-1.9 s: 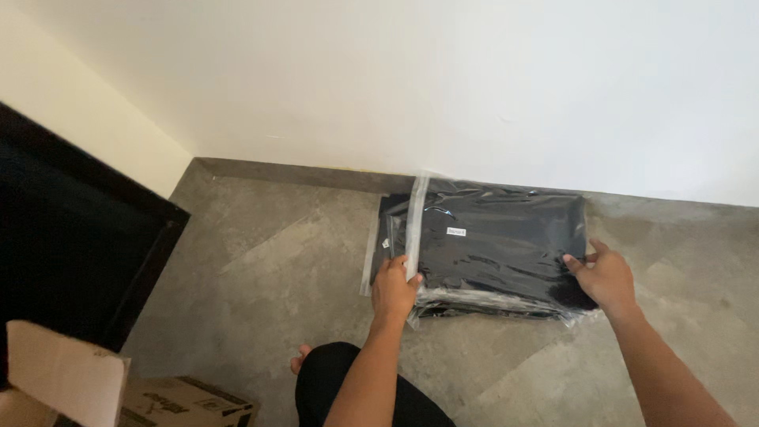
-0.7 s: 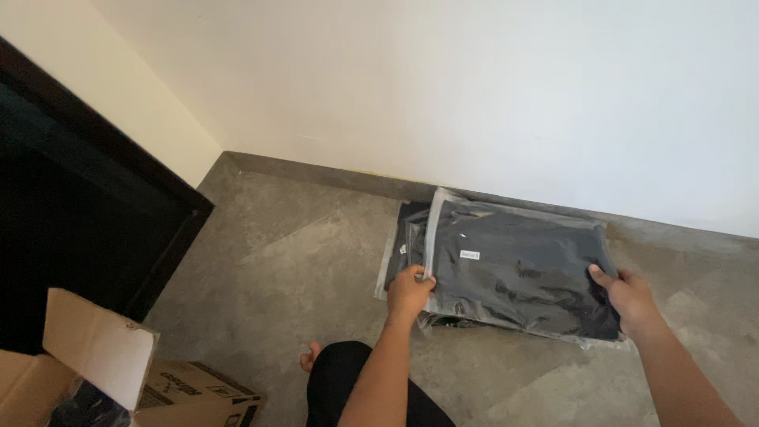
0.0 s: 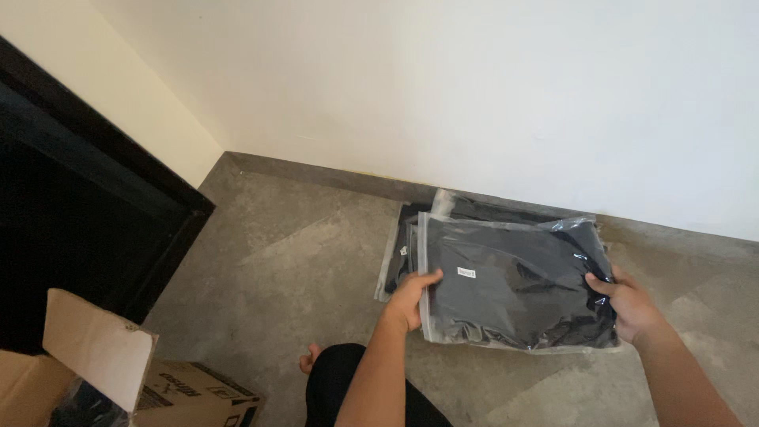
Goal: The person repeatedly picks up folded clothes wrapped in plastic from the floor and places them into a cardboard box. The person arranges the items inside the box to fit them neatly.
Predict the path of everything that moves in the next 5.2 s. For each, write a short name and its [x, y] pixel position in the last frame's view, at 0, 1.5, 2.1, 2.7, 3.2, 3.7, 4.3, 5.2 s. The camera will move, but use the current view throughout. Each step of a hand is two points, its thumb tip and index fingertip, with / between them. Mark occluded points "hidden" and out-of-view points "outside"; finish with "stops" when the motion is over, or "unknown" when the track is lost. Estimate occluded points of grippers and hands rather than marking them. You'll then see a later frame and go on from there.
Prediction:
black garment in clear plastic bag: [517, 282] [397, 274] outside outside outside outside outside outside
left hand: [443, 268]/[447, 273] [279, 263]/[299, 258] outside outside outside outside outside outside
right hand: [587, 276]/[583, 265] [491, 227]/[485, 213] [222, 273]/[212, 246] outside outside/[42, 397] outside outside outside

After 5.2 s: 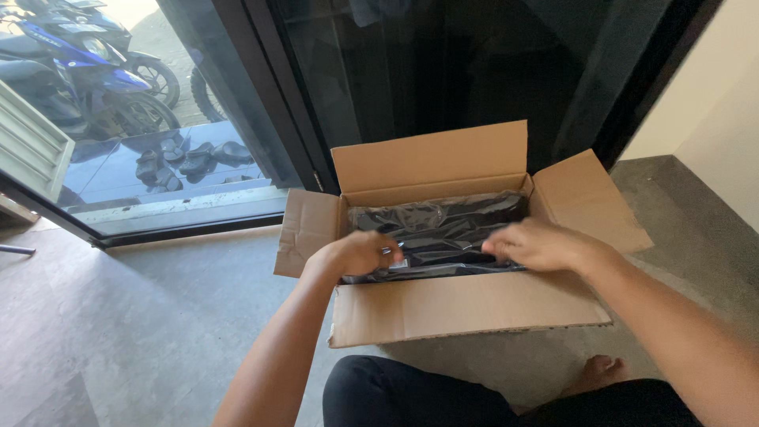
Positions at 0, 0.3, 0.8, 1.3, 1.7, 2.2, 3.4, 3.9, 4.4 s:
black garment in clear plastic bag: [439, 237] [437, 239] [438, 245] [434, 241] [437, 244] [435, 246] [435, 236] [429, 221] [429, 221]
left hand: [396, 257]/[398, 259] [405, 281]/[417, 229] [395, 282]/[413, 236] [417, 248]/[424, 233] [431, 266]/[430, 265] [386, 266]/[404, 228] [422, 257]/[425, 254] [668, 290]/[684, 260] outside
right hand: [490, 245]/[495, 261] [483, 277]/[457, 227] [475, 293]/[457, 232] [468, 269]/[443, 241] [465, 291]/[446, 271] [484, 287]/[454, 239] [499, 259]/[486, 253] [755, 310]/[741, 287] outside

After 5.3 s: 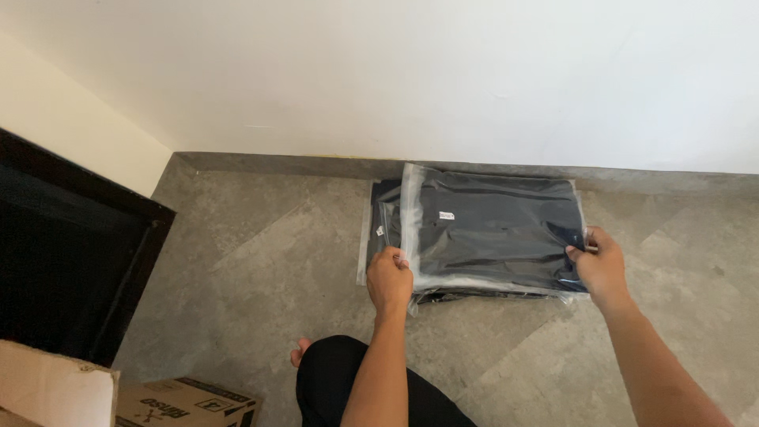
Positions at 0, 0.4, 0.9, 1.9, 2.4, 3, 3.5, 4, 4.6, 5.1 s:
black garment in clear plastic bag: [496, 231] [489, 240] [490, 246] [478, 247] [479, 249] [483, 256] [482, 253] [443, 241] [106, 423] outside
left hand: [400, 264]/[403, 256] [403, 271]/[399, 277] [409, 266]/[405, 261] [400, 234]/[396, 234] [403, 245]/[407, 242] [398, 247]/[398, 232] [397, 253]/[397, 246] [341, 239]/[349, 220] outside outside
right hand: [570, 250]/[571, 235] [552, 239]/[571, 250] [545, 247]/[560, 241] [538, 225]/[540, 222] [554, 218]/[556, 212] [554, 234]/[550, 213] [553, 242]/[554, 210] [527, 225]/[529, 181] [319, 239]/[299, 177] outside

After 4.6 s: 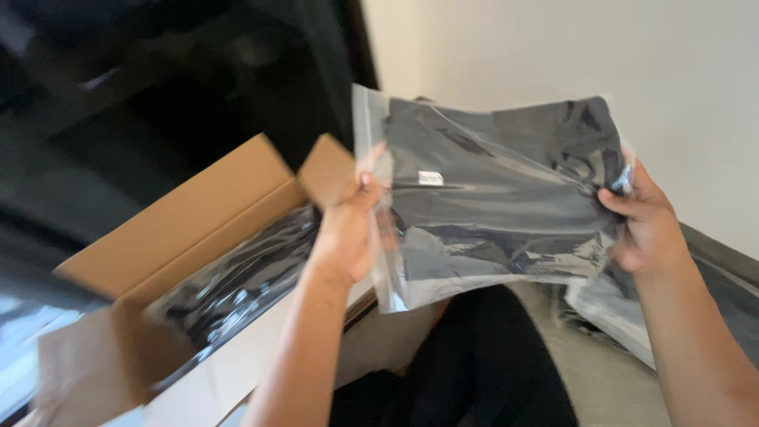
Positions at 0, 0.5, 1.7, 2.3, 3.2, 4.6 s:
black garment in clear plastic bag: [492, 196] [239, 244] [223, 281] [242, 277] [236, 281] [254, 283]
left hand: [372, 171]/[381, 149] [110, 282]/[112, 251] [206, 347]/[230, 333] [242, 335]/[229, 290] [236, 325]/[241, 303] [235, 338]/[248, 291]
right hand: [599, 193]/[606, 142] [344, 185]/[335, 136] [295, 280]/[294, 300] [312, 283]/[258, 268] [288, 303]/[261, 305] [313, 295]/[280, 263]

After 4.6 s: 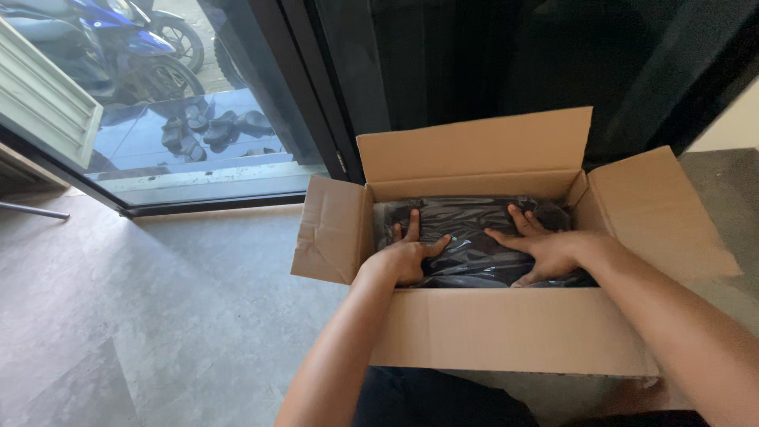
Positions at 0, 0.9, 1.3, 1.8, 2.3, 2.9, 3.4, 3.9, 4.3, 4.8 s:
black garment in clear plastic bag: [472, 243] [471, 239] [470, 235] [469, 234] [471, 235] [463, 228] [586, 236] stops
left hand: [416, 271]/[446, 240] [414, 269]/[447, 238] [416, 266]/[447, 237] [430, 252]/[442, 222] [443, 247]/[452, 233] [476, 254]/[472, 246] [655, 292]/[666, 264] outside outside outside
right hand: [512, 290]/[492, 236] [513, 290]/[494, 237] [500, 267]/[489, 248] [520, 274]/[502, 229] [520, 264]/[506, 240] [537, 267]/[525, 243] outside outside outside outside

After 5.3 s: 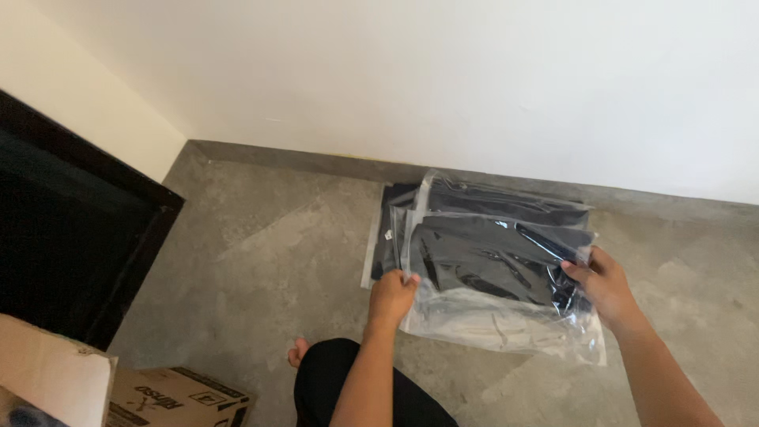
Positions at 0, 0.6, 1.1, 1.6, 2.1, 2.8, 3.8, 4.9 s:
narrow black garment in clear plastic bag: [500, 279] [509, 290] stops
left hand: [417, 274]/[405, 294] [411, 264]/[415, 281] [412, 264]/[413, 272] [414, 272]/[416, 276] [411, 269]/[414, 272] [407, 270]/[413, 271] [422, 260]/[422, 261] [422, 263]/[410, 258]
right hand: [565, 265]/[570, 261] [561, 269]/[564, 253] [556, 268]/[555, 259] [564, 255]/[568, 252] [564, 252]/[582, 263] [552, 262]/[565, 257] [565, 263]/[573, 255] [556, 269]/[551, 262]

